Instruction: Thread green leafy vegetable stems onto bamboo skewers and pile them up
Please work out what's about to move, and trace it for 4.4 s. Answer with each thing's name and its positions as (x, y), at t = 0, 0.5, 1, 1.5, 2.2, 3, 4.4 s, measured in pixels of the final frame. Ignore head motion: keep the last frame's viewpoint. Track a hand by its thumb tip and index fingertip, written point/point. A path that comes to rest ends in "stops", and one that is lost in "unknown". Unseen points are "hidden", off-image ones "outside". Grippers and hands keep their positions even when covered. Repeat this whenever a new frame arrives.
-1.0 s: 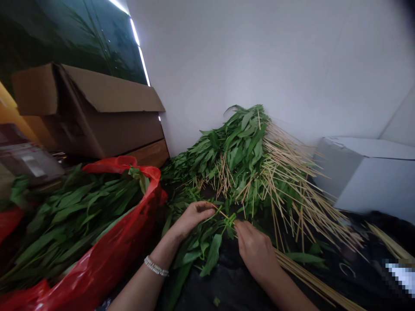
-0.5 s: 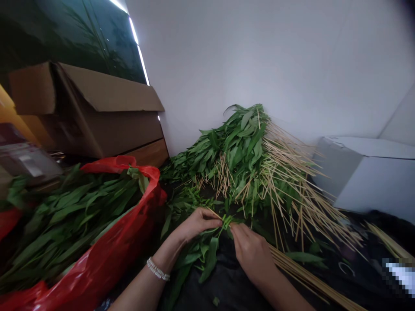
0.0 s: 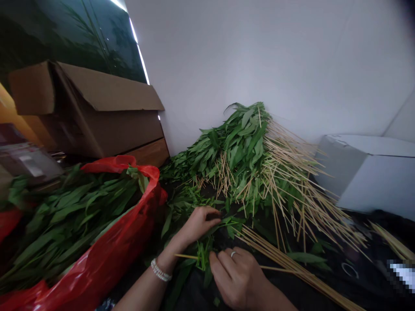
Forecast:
bamboo skewer with leafy greens: (204, 258) (206, 255) (230, 220) (231, 220) (231, 220) (230, 221) (218, 233)
green leafy stem: hidden (212, 219) (203, 221) (204, 221) (205, 220) (205, 220) (194, 219)
left hand: (221, 218)/(223, 215) (215, 220)/(215, 214) (210, 204)/(212, 201) (211, 205)/(212, 204) (211, 205)/(211, 204) (211, 206)/(212, 203) (202, 204)/(204, 197)
right hand: (219, 269)/(210, 260) (219, 268)/(211, 255) (243, 230)/(235, 226) (245, 231)/(237, 228) (245, 231)/(236, 229) (243, 232)/(235, 229) (231, 243)/(226, 245)

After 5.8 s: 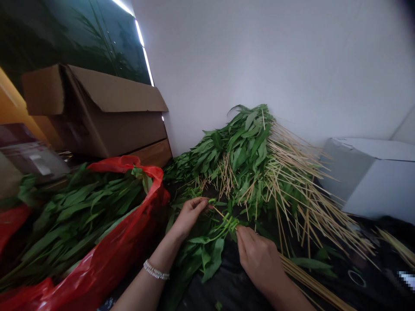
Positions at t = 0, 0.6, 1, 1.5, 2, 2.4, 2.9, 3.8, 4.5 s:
green leafy stem: (207, 211) (209, 217) (209, 216) (204, 214) (203, 214) (206, 216) (204, 218) (204, 220) (204, 222)
left hand: (209, 201)/(212, 201) (214, 207)/(217, 208) (212, 207)/(213, 207) (207, 201)/(206, 197) (208, 202)/(206, 200) (212, 206)/(210, 205) (211, 203)/(212, 204) (213, 205)/(214, 206) (215, 206)/(216, 210)

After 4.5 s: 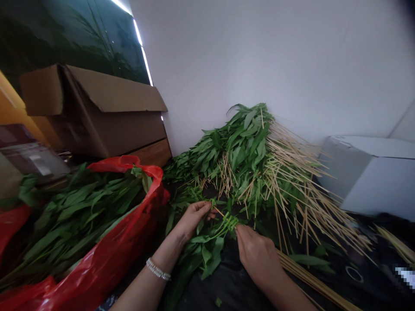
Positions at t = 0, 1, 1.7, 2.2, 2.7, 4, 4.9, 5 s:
bamboo skewer with leafy greens: (230, 223) (228, 225) (212, 249) (220, 230) (231, 221) stops
green leafy stem: (204, 220) (206, 232) hidden hidden hidden hidden hidden hidden
green leafy stem: hidden hidden (211, 227) (203, 213) (205, 227) (206, 228) (204, 231) (203, 232)
left hand: (214, 205)/(215, 208) (222, 215)/(221, 220) (214, 219)/(220, 214) (210, 203)/(212, 202) (213, 205)/(214, 201) (214, 207)/(215, 203) (214, 207)/(214, 209) (214, 209)/(215, 211)
right hand: (241, 233)/(237, 238) (239, 235)/(234, 240) (227, 259)/(218, 259) (233, 242)/(226, 240) (242, 232)/(237, 235) (243, 233)/(238, 237) (239, 234)/(234, 239) (239, 234)/(234, 239)

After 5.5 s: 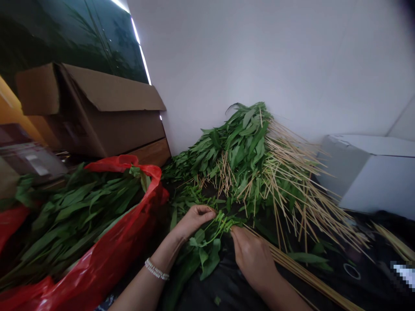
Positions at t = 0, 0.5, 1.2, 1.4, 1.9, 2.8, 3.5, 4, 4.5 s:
bamboo skewer with leafy greens: (226, 223) (201, 259) (202, 257) (201, 257) (211, 237) (228, 219) (227, 220) (226, 222) (223, 224)
green leafy stem: hidden hidden hidden (223, 224) (206, 217) (202, 227) (201, 228) (201, 232) hidden
left hand: (216, 212)/(217, 216) (219, 216)/(222, 213) (225, 218)/(228, 216) (229, 222)/(229, 221) (214, 204)/(212, 204) (212, 205)/(212, 204) (212, 206)/(212, 203) (212, 211)/(212, 210) (205, 200)/(214, 209)
right hand: (237, 233)/(230, 236) (220, 271)/(210, 257) (221, 268)/(212, 256) (222, 268)/(212, 256) (228, 251)/(220, 242) (243, 233)/(236, 233) (243, 234)/(234, 233) (241, 237)/(233, 235) (237, 237)/(229, 232)

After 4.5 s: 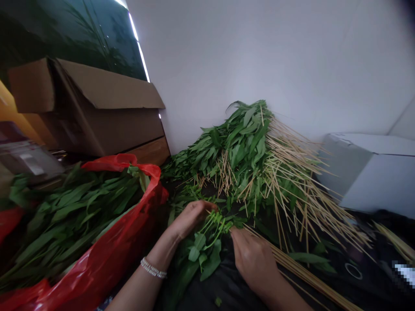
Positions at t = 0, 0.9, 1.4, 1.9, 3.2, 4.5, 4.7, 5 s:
bamboo skewer with leafy greens: (224, 224) (200, 258) (214, 232) (229, 218) (230, 218) (227, 221) (215, 231) (206, 245)
green leafy stem: hidden (218, 222) (207, 214) (202, 224) (203, 223) (202, 230) hidden hidden
left hand: (205, 200)/(215, 208) (225, 220)/(223, 214) (215, 205)/(216, 205) (213, 208)/(213, 203) (213, 206)/(213, 203) (215, 211)/(214, 214) (203, 195)/(212, 202) (220, 210)/(219, 213)
right hand: (238, 238)/(230, 233) (223, 268)/(212, 253) (233, 247)/(224, 238) (240, 230)/(237, 237) (244, 232)/(239, 238) (240, 234)/(235, 239) (233, 245)/(225, 242) (227, 260)/(216, 246)

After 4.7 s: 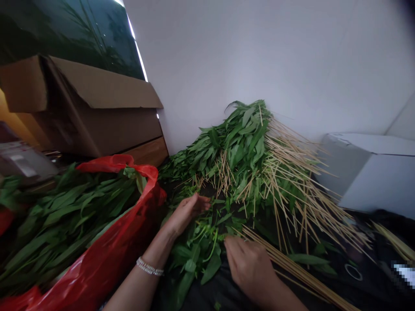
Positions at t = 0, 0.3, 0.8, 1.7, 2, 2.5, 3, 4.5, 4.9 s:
bamboo skewer with leafy greens: (213, 233) (204, 247) (205, 245) (228, 218) (228, 217) (228, 217) (228, 217) (227, 219) (225, 221)
green leafy stem: hidden (211, 222) (210, 222) (204, 226) (204, 225) (205, 225) (204, 226) (204, 228) (202, 231)
left hand: (202, 196)/(211, 204) (219, 211)/(218, 214) (219, 214)/(217, 213) (214, 206)/(215, 206) (213, 205)/(214, 202) (214, 206)/(215, 204) (214, 208)/(215, 205) (217, 211)/(214, 211) (216, 209)/(216, 211)
right hand: (232, 247)/(224, 244) (226, 263)/(215, 248) (227, 259)/(217, 245) (241, 232)/(237, 237) (242, 232)/(237, 235) (243, 232)/(238, 235) (243, 233)/(237, 236) (243, 234)/(238, 241) (239, 233)/(234, 239)

